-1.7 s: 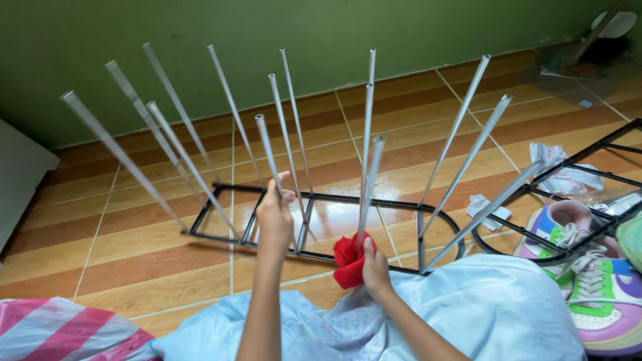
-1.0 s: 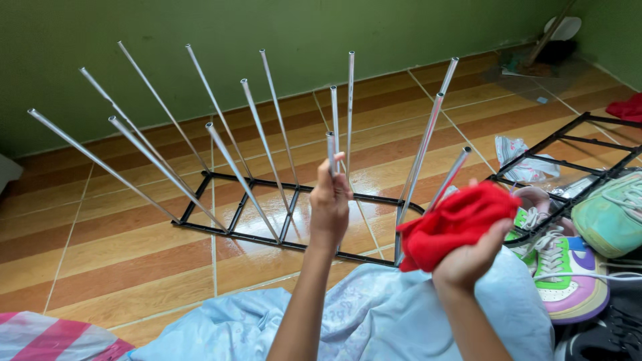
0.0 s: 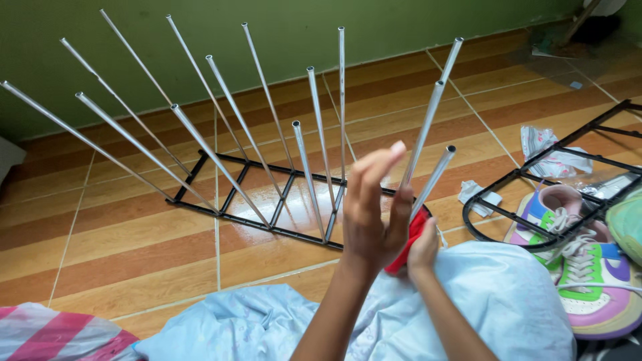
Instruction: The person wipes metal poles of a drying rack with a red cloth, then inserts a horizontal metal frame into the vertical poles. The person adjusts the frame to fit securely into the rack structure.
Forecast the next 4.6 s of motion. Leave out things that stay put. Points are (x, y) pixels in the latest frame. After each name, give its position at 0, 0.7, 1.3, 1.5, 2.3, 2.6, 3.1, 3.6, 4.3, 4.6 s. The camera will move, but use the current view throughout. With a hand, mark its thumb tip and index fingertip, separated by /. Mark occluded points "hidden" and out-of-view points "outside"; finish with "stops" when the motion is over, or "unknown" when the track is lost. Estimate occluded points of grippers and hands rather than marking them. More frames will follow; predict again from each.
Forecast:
red cloth: (411, 238) (395, 276) (405, 250) (391, 263) (465, 117) (423, 124) (379, 220) (377, 212) (457, 149) (464, 76)
black rack frame with silver poles: (283, 201) (295, 205) (316, 190) (325, 182) (312, 190) (294, 182) (291, 175) (292, 173) (294, 199) (294, 199)
left hand: (409, 186)/(391, 148) (449, 146)/(452, 127) (448, 133)/(465, 139) (443, 134)/(461, 138) (450, 139)/(400, 81) (451, 132)/(404, 77) (440, 130)/(452, 109) (444, 128)/(453, 100) (395, 101)/(427, 77) (460, 43)/(455, 23)
right hand: (434, 218)/(410, 216) (420, 200)/(389, 178) (430, 173)/(403, 160) (414, 205)/(396, 190) (508, 104)/(473, 92) (463, 116)/(445, 104) (392, 182)/(381, 176) (433, 152)/(427, 124) (500, 130)/(485, 120) (507, 55)/(470, 40)

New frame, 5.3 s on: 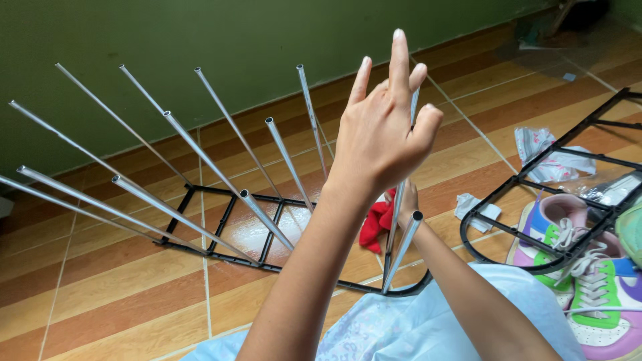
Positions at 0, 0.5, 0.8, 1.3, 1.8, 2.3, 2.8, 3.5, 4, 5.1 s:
red cloth: (377, 223) (386, 222) (390, 221) (527, 122) (348, 127) (304, 130) (310, 247) (311, 258) (356, 138) (311, 186)
black rack frame with silver poles: (272, 232) (262, 229) (263, 234) (248, 275) (248, 275) (216, 251) (215, 244) (234, 246) (244, 252) (262, 240)
left hand: (428, 111)/(388, 33) (418, 122)/(384, 47) (422, 127)/(390, 49) (283, 116)/(220, 54) (268, 146)/(255, 108) (270, 156)/(253, 109) (268, 158)/(241, 108) (285, 158)/(263, 110) (317, 121)/(310, 91) (299, 119)/(314, 82)
right hand: (400, 170)/(389, 181) (405, 135)/(385, 127) (398, 187)/(400, 181) (552, 136)/(561, 85) (383, 117)/(390, 92) (309, 136)/(286, 134) (321, 201)/(307, 201) (334, 217)/(321, 231) (377, 130)/(385, 114) (319, 148)/(319, 144)

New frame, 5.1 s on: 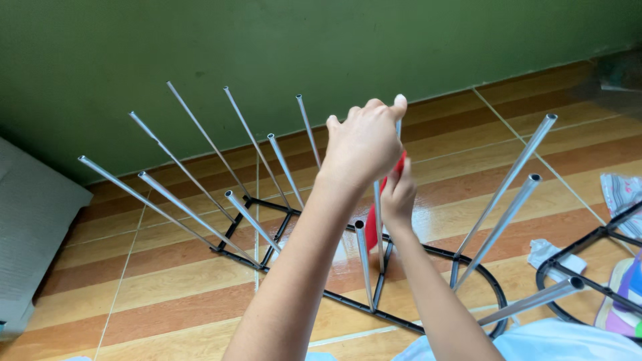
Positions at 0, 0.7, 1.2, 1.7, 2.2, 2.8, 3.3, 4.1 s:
red cloth: (379, 206) (395, 140) (386, 234) (395, 327) (353, 324) (364, 201) (311, 209) (331, 264)
black rack frame with silver poles: (326, 256) (346, 255) (337, 250) (325, 279) (322, 337) outside (325, 348) (332, 330)
left hand: (386, 138)/(403, 102) (388, 131)/(406, 101) (380, 143)/(404, 94) (226, 177)/(188, 166) (304, 266)/(313, 272) (264, 277)/(297, 255) (301, 150)/(302, 152) (303, 147)/(326, 162)
right hand: (392, 167)/(390, 162) (393, 136)/(395, 131) (414, 227)/(415, 220) (406, 301)/(401, 299) (377, 294)/(371, 288) (382, 178)/(378, 157) (328, 166)/(307, 168) (344, 250)/(338, 242)

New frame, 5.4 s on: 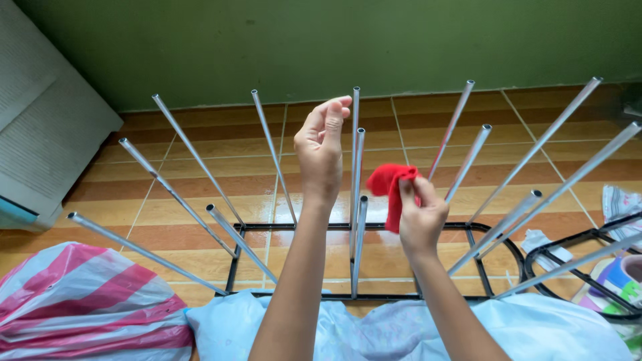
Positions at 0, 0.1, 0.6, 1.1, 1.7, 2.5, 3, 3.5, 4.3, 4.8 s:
red cloth: (391, 189) (397, 174) (352, 214) (351, 264) (355, 230) (383, 128) (273, 106) (319, 116) (292, 214) (377, 306)
black rack frame with silver poles: (354, 259) (354, 259) (356, 256) (356, 257) (348, 253) (335, 308) (335, 308) (342, 265) (346, 253) (366, 249)
left hand: (336, 105)/(348, 99) (361, 114)/(359, 98) (380, 119)/(394, 98) (365, 118)/(389, 103) (367, 117)/(395, 102) (287, 129)/(304, 97) (121, 132)/(158, 116) (269, 105)/(270, 85) (272, 108)/(268, 119) (198, 147)/(201, 115)
right hand: (403, 181)/(399, 179) (403, 163)/(398, 159) (368, 154)/(369, 152) (357, 247)/(355, 244) (357, 226)/(357, 221) (436, 111)/(420, 100) (314, 80)/(321, 54) (270, 104)/(288, 83) (313, 219)/(312, 217) (399, 309)/(402, 306)

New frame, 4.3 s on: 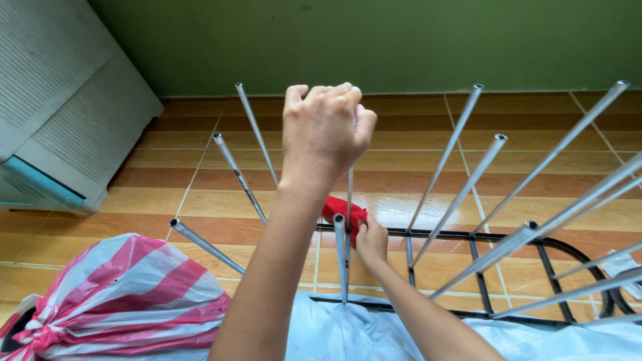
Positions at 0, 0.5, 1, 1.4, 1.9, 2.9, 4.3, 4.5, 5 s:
red cloth: (346, 216) (438, 326) (461, 326) (461, 326) (461, 326) (369, 241) stops
black rack frame with silver poles: (410, 266) (430, 263) (430, 263) (429, 245) (423, 217) (444, 226) stops
black ladder-shaped frame: (624, 296) (624, 296) (624, 296) (624, 296) (624, 296) outside outside outside outside
left hand: (361, 105)/(351, 116) (300, 149)/(301, 112) (428, 292)/(413, 266) (432, 264)/(431, 262) (417, 228)/(377, 206) (363, 260)/(341, 252) (375, 263)/(357, 250) (405, 262)/(397, 245) (573, 252)/(521, 149)
right hand: (361, 221)/(359, 219) (454, 327)/(455, 324) (575, 302)/(605, 299) (581, 297)/(584, 298) (546, 301)/(536, 303) (600, 297)/(631, 302) outside unknown

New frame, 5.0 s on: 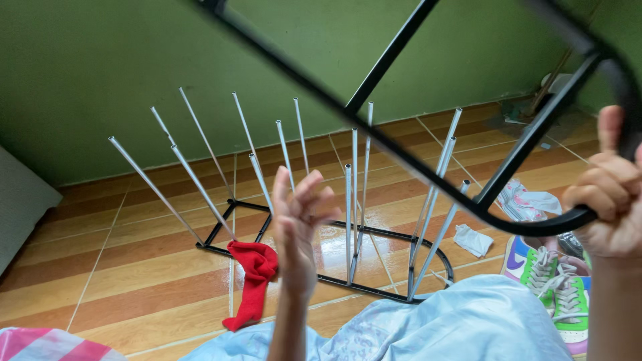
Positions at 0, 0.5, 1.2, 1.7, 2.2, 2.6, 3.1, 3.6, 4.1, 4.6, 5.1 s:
black ladder-shaped frame: (411, 40) (287, 118) (286, 7) (250, 196) (221, 88) (296, 79) (307, 84) (310, 108) (345, 81) (345, 92) (341, 105)
left hand: (287, 218)/(282, 169) (230, 171)/(240, 147) (236, 120)/(247, 112) (220, 220)/(234, 216) (234, 126)/(248, 111) (257, 112)/(264, 109) (256, 114)/(260, 117) (239, 131)/(246, 133) (267, 55)/(276, 66) (262, 66)/(272, 77) (259, 83)/(269, 94)
right hand: outside/(606, 120) (601, 134)/(549, 133) (630, 206)/(582, 179) outside outside (489, 237)/(478, 236) (489, 127)/(526, 90) (466, 119)/(480, 88) (476, 97)/(470, 93) (450, 123)/(449, 107) (444, 125)/(441, 122)

